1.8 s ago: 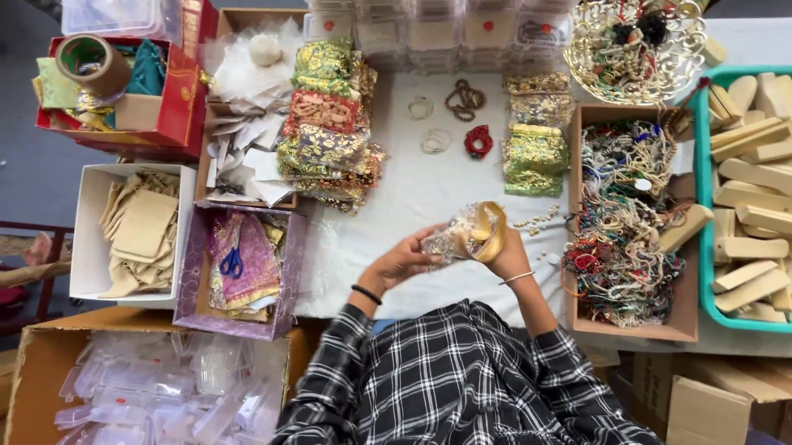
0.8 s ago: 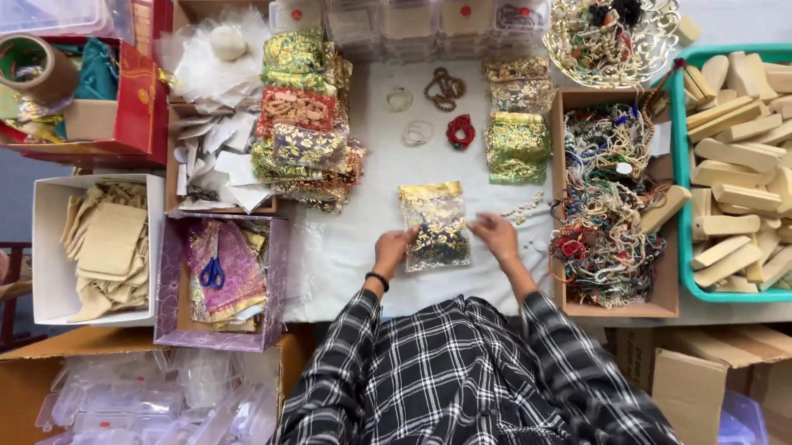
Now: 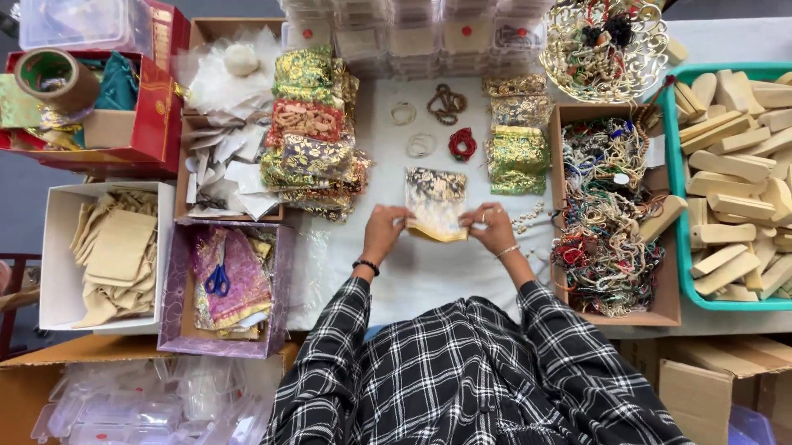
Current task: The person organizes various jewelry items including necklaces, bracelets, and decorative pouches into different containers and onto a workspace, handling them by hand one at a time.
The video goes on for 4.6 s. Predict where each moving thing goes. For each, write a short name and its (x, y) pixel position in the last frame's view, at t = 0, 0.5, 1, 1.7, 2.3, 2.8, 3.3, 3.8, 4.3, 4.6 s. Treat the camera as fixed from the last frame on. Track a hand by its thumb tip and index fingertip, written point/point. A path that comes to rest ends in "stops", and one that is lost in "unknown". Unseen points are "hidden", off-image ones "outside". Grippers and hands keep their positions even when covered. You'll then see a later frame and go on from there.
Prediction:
silver organza pouch with gold trim: (436, 203) (443, 230) (451, 236) (450, 249) (461, 254) (478, 226) (563, 113) (560, 82) (562, 64) (551, 74)
pale gold patterned pouch: (519, 111) (519, 111) (519, 111) (519, 111) (519, 111) (519, 111) (519, 111) (519, 111) (519, 111) (539, 119)
left hand: (404, 222)/(413, 215) (410, 247)/(407, 239) (429, 246)/(433, 241) (428, 267)/(431, 261) (459, 276)/(465, 251) (468, 220)/(467, 222) (540, 136)/(533, 112) (533, 102)/(549, 85) (529, 93)/(531, 65) (527, 152)/(536, 124)
right hand: (466, 229)/(463, 224) (479, 250)/(482, 250) (476, 245)/(471, 243) (484, 262)/(480, 257) (474, 246)/(479, 242) (501, 240)/(491, 242) (505, 251)/(496, 255) (504, 251)/(495, 256) (496, 248)/(487, 254) (492, 251)/(484, 257)

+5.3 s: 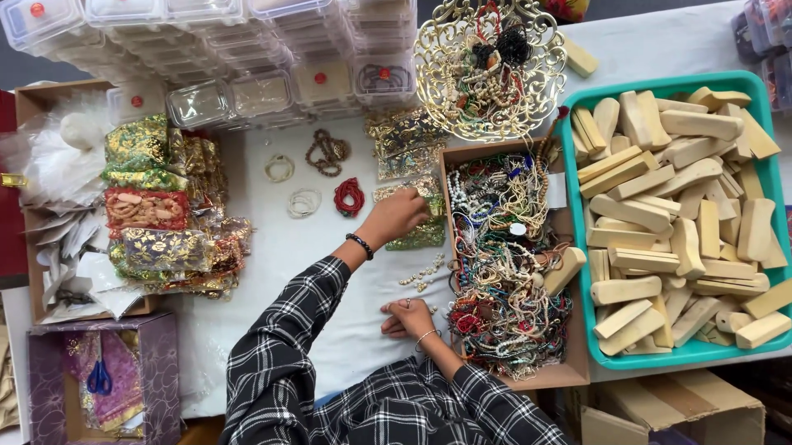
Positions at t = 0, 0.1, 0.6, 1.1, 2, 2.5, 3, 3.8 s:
green and gold pouch: (418, 227) (418, 227) (432, 242) (433, 236) (433, 236) (429, 230) (430, 168) (433, 168)
left hand: (426, 220)/(424, 212) (419, 216)/(419, 191) (421, 256)/(426, 240) (425, 257)/(427, 240) (412, 234)/(422, 220) (414, 233)/(424, 219) (413, 182)/(430, 158) (432, 179)/(430, 171)

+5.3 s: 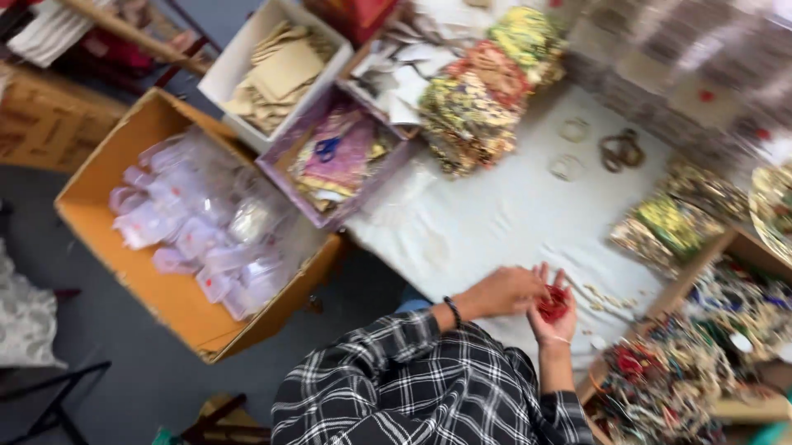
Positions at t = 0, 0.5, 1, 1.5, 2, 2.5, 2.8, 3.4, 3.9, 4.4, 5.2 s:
pink organza pouch: (338, 155) (336, 142) (330, 134) (346, 152) (406, 207) (427, 220) (436, 199) (461, 198) (469, 201) (465, 204) (463, 199)
red bead necklace: (552, 303) (484, 277) (443, 253) (408, 242) (398, 230) hidden hidden hidden hidden hidden hidden
thin white bead strand: (566, 167) (566, 167) (566, 167) (566, 167) (566, 167) (566, 167) (566, 167) (553, 215) (543, 255) (485, 211) hidden
cream bead bracelet: (573, 129) (573, 129) (573, 129) (573, 129) (573, 129) (573, 129) (573, 129) (573, 129) (573, 129) (573, 129) (537, 172)
left hand: (528, 300)/(540, 294) (332, 180)/(336, 170) (318, 140)/(324, 135) (369, 196)/(378, 188) (404, 204)/(408, 202) (411, 224)/(419, 219) (427, 207)/(433, 187) (445, 197)/(469, 177) (453, 204)/(479, 185) (447, 219)/(471, 188) (443, 203)/(461, 176)
right hand: (570, 286)/(563, 268) (517, 273)/(510, 255) (483, 256)/(475, 237) (448, 244)/(440, 228) (431, 236)/(419, 229) (453, 243)/(449, 233) (432, 234)/(471, 219) (534, 172)/(569, 160) (530, 244)/(536, 240) (485, 224)/(488, 210) (545, 160)/(547, 143)

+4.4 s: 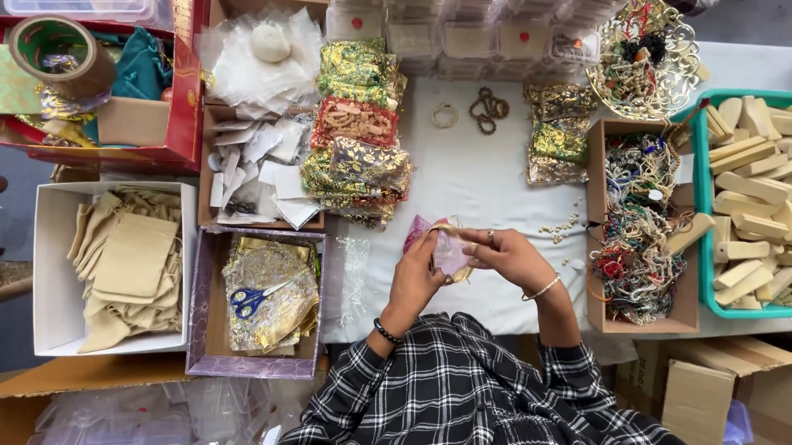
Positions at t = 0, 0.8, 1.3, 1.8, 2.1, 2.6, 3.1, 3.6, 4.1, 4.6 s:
pink organza pouch: (442, 248) (433, 244) (439, 240) (431, 235) (430, 234) (433, 234) (430, 248) (442, 257) (510, 261) (511, 223)
cream bead bracelet: (444, 116) (457, 169) (468, 212) hidden hidden hidden hidden hidden hidden hidden
brown bead necklace: (488, 110) (488, 110) (488, 110) (488, 110) (483, 114) (458, 211) (437, 253) hidden hidden hidden
left hand: (440, 272)/(437, 232) (420, 259)/(413, 226) (432, 254)/(424, 216) (418, 252)/(414, 215) (414, 251)/(412, 215) (421, 249)/(417, 212) (436, 273)/(426, 231) (396, 267)/(407, 260) (477, 254)/(474, 235) (491, 239)/(496, 228)
right hand: (471, 251)/(458, 236) (442, 152)/(432, 138) (467, 224)/(454, 214) (473, 176)/(464, 156) (472, 118)/(486, 90) (454, 205)/(456, 201) (450, 266)/(434, 239) (478, 233)/(472, 225) (560, 227)/(552, 223) (553, 214)/(547, 212)

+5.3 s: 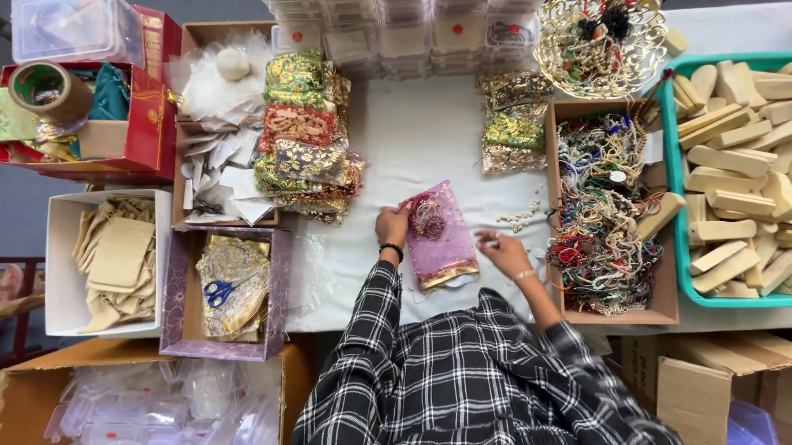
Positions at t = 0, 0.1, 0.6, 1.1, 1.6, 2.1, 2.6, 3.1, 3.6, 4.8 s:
pink organza pouch: (438, 235) (442, 239) (435, 238) (434, 244) (442, 259) (442, 275) (433, 239) (431, 224) (427, 167) (431, 207)
left hand: (410, 204)/(398, 215) (416, 203)/(409, 210) (419, 234)/(415, 238) (421, 250)/(429, 253) (432, 262)/(439, 261) (430, 268)/(434, 267) (420, 268)/(423, 261) (413, 222)/(407, 205) (410, 191)/(396, 174) (420, 266)/(424, 252)
right hand: (479, 249)/(478, 239) (476, 236)/(475, 226) (462, 244)/(466, 247) (453, 260)/(450, 244) (459, 228)/(442, 235) (450, 246)/(448, 245) (464, 253)/(464, 243) (461, 213)/(451, 204) (463, 185)/(458, 177) (465, 248)/(463, 242)

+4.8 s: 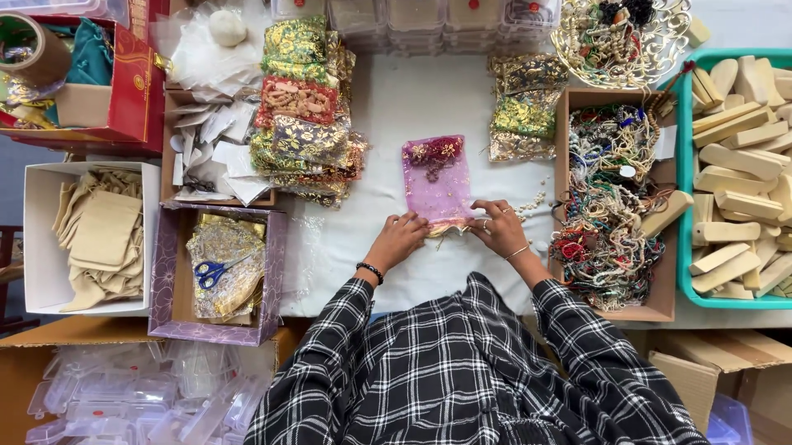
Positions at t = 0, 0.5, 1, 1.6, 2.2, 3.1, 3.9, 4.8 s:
pink organza pouch: (437, 184) (438, 177) (438, 175) (441, 184) (446, 200) (451, 205) (528, 90) (532, 75)
left hand: (421, 245)/(427, 231) (419, 206)/(411, 193) (411, 225)/(422, 212) (415, 213)/(424, 201) (409, 227)/(423, 221) (444, 227)/(451, 197) (525, 101)/(527, 86) (580, 126)/(577, 120)
right hand: (470, 229)/(468, 223) (461, 198)/(470, 191) (472, 211)/(464, 203) (476, 202)/(470, 199) (482, 220)/(480, 217) (465, 195)/(464, 198) (483, 186)/(479, 182) (477, 185)/(470, 186)

